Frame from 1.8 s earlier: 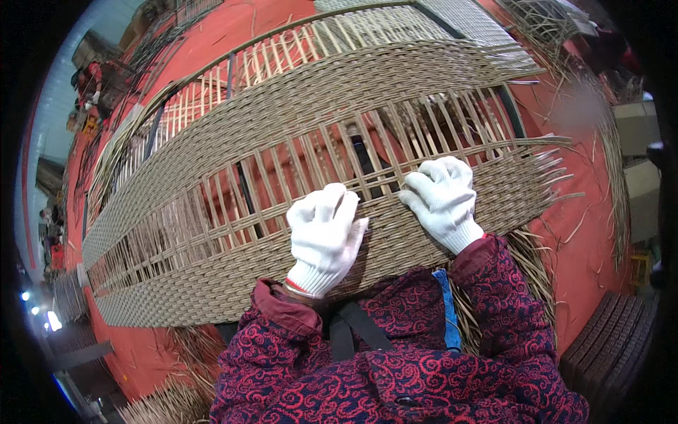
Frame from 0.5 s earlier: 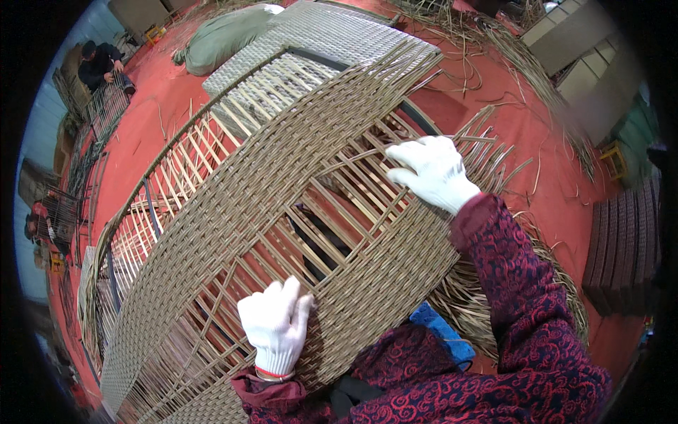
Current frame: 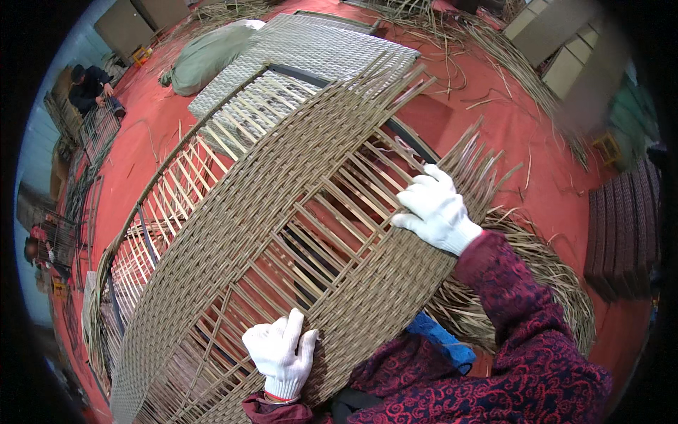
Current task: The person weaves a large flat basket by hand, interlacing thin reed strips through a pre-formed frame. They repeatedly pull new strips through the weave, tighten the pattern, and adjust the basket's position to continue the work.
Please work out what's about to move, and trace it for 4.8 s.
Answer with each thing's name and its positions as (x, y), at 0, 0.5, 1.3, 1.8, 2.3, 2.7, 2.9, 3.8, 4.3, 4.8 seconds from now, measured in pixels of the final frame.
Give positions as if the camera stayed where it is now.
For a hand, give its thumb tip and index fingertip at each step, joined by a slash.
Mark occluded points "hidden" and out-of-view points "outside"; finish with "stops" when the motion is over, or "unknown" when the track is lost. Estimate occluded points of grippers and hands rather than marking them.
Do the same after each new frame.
left hand: (316, 331)/(298, 310) (304, 363)/(282, 346) (261, 400)/(232, 389) (188, 373)/(168, 359) (215, 394)/(202, 382) (212, 398)/(207, 389) (220, 405)/(217, 395) outside outside outside
right hand: (398, 225)/(407, 207) (309, 350)/(276, 321) (268, 380)/(253, 364) (225, 333)/(228, 327) (238, 353)/(256, 341) (233, 357)/(249, 337) (233, 332)/(250, 316) (211, 329)/(209, 322) outside/(222, 419) outside

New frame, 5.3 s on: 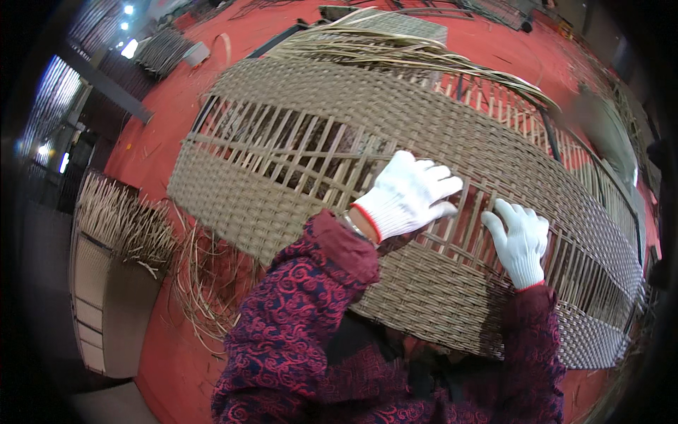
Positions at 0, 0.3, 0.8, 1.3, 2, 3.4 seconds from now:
large woven wicker basket frame: (450, 191) (450, 191) (450, 191) (432, 155) (446, 173) (440, 183)
left hand: (450, 213)/(454, 186) (417, 225)/(426, 195) (373, 253)/(371, 218) (252, 240)/(256, 228) (247, 268)/(247, 254) (236, 143)/(233, 143)
right hand: (487, 217)/(497, 208) (487, 238)/(502, 210) (403, 244)/(420, 207) (421, 238)/(430, 238) (474, 261)/(486, 233) (367, 235)/(380, 196)

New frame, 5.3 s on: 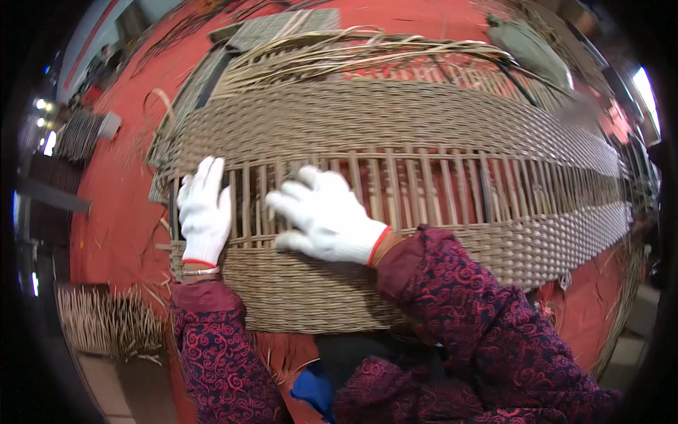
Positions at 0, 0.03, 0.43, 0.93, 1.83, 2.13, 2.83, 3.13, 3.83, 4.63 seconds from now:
long thin reed strips: hidden hidden hidden hidden hidden hidden hidden hidden (487, 306) (498, 332)
left hand: (224, 187)/(217, 158) (222, 187)/(215, 159) (341, 253)/(341, 223) (394, 270)/(395, 244) (411, 165)/(406, 149) (460, 230)/(474, 206) (466, 228)/(477, 206) (467, 228)/(475, 206) (471, 234)/(478, 213) (475, 241)/(485, 220)
right hand: (283, 239)/(282, 205) (285, 249)/(281, 213) (432, 269)/(447, 219) (423, 276)/(440, 231) (508, 235)/(524, 215) (501, 230)/(515, 222) (513, 340)/(515, 336) (506, 327)/(511, 329) (517, 297)/(503, 295) (521, 319)/(521, 319)

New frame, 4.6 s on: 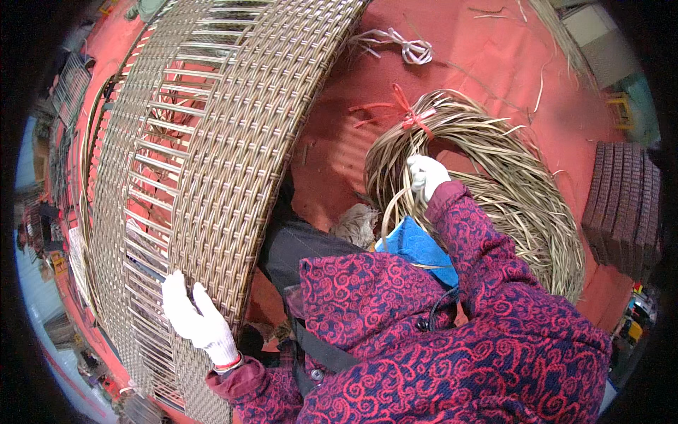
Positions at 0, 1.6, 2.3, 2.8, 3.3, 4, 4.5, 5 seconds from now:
long thin reed strips: (400, 199) outside (241, 423) (250, 409) (233, 418) (230, 407) (240, 393) (237, 405)
left hand: (193, 287)/(175, 273) outside outside/(228, 423) outside (250, 420)/(230, 416) outside (279, 412)/(261, 409) (276, 407)/(245, 406)

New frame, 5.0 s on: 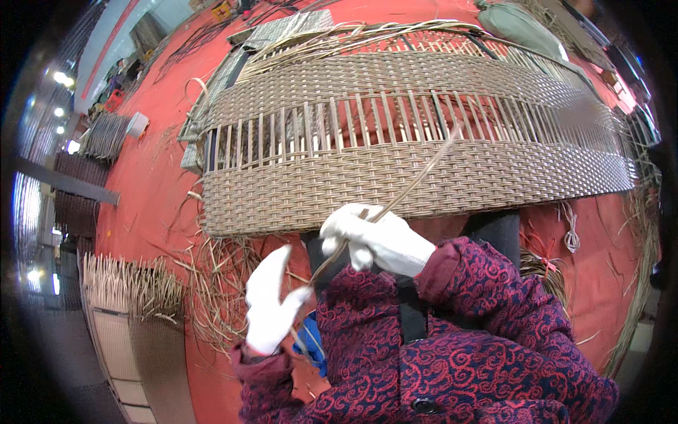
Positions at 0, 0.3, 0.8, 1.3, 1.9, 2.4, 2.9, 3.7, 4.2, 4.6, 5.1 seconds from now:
long thin reed strips: (350, 240) (369, 234) (381, 227) (387, 228) (302, 272) (254, 215) (206, 178) (210, 169) (216, 167) (208, 176) (230, 171)
left hand: (305, 294)/(287, 253) (337, 265)/(341, 250) (356, 244)/(360, 230) (383, 239)/(387, 231) (365, 238)/(356, 217) (259, 220)/(251, 211) (205, 183)/(202, 178) (205, 175)/(212, 175) (212, 169)/(218, 168) (190, 194)/(196, 191) (191, 147)/(199, 132)
right hand: (339, 223)/(328, 231) (406, 182)/(390, 182) (374, 211)/(356, 203) (388, 212)/(370, 207) (378, 216)/(363, 214) (308, 190)/(308, 157) (325, 190)/(307, 152) (225, 150)/(218, 152) (223, 166)/(225, 153) (227, 152)/(229, 149) (256, 164)/(257, 161)

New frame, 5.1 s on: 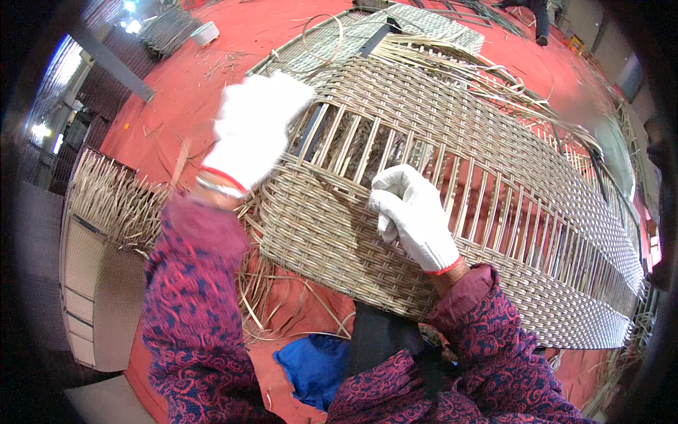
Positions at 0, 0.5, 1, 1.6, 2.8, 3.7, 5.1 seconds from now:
long thin reed strips: (328, 180) (321, 159) (335, 162) (373, 192) (354, 150) (355, 156) (483, 228)
left hand: (284, 111)/(304, 96) (319, 165)/(314, 159) (328, 155)/(325, 150) (360, 193)/(358, 187) (381, 192)/(375, 188) (422, 197)/(417, 192) (473, 220)/(479, 209)
right hand: (373, 195)/(374, 189) (352, 163)/(359, 138) (345, 167)/(342, 173) (394, 193)/(385, 186) (415, 192)/(407, 184) (450, 200)/(442, 186) (508, 249)/(501, 253)

